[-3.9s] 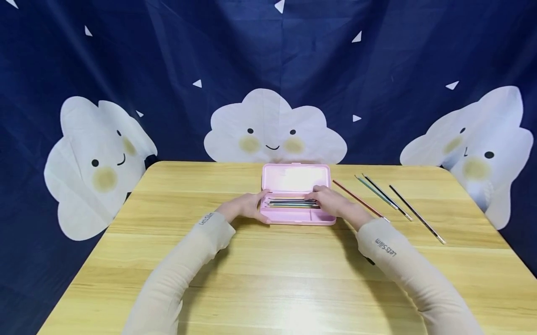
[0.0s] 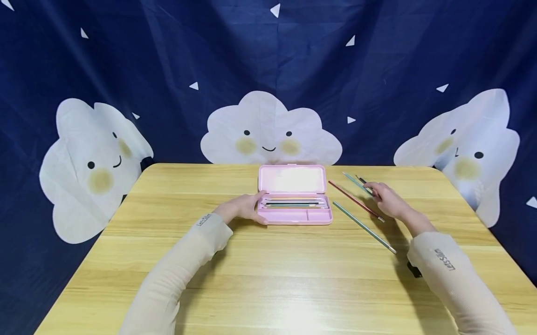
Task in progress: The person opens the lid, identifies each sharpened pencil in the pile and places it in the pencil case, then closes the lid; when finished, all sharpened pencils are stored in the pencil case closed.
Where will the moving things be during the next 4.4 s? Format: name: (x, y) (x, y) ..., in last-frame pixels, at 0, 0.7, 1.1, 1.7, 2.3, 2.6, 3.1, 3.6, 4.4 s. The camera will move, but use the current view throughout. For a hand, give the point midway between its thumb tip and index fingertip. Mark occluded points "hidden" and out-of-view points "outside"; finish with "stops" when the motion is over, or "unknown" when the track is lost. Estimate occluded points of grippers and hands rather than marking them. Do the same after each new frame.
teal pencil: (363, 187) (320, 191) (305, 196) (290, 199) (289, 199) (289, 199) (293, 200) stops
dark blue sharpened pencil: (363, 181) (363, 181) (363, 181) (363, 181) (363, 181) (363, 181) (363, 181) (363, 181) (378, 195)
right hand: (370, 192) (331, 193) (316, 198) (300, 200) (298, 200) (301, 200) (319, 198) (348, 196) (386, 201)

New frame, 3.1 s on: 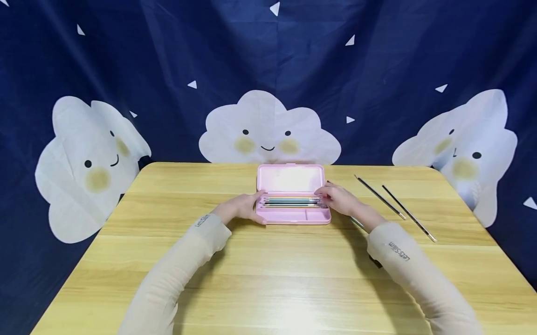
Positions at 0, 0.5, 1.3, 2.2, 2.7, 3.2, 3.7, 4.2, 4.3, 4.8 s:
dark blue sharpened pencil: (380, 197) (380, 197) (377, 196) (366, 189) (336, 187) (308, 196) (293, 202) stops
right hand: (318, 198) (346, 196) (384, 201) (376, 196) (352, 192) (323, 197) (305, 202) (303, 205) (303, 204) (322, 184)

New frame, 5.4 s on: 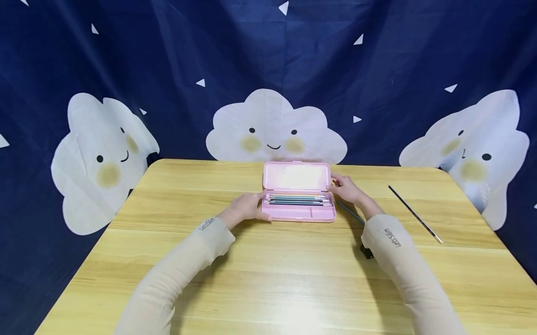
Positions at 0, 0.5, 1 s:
right hand: (327, 180) (333, 175) (335, 195)

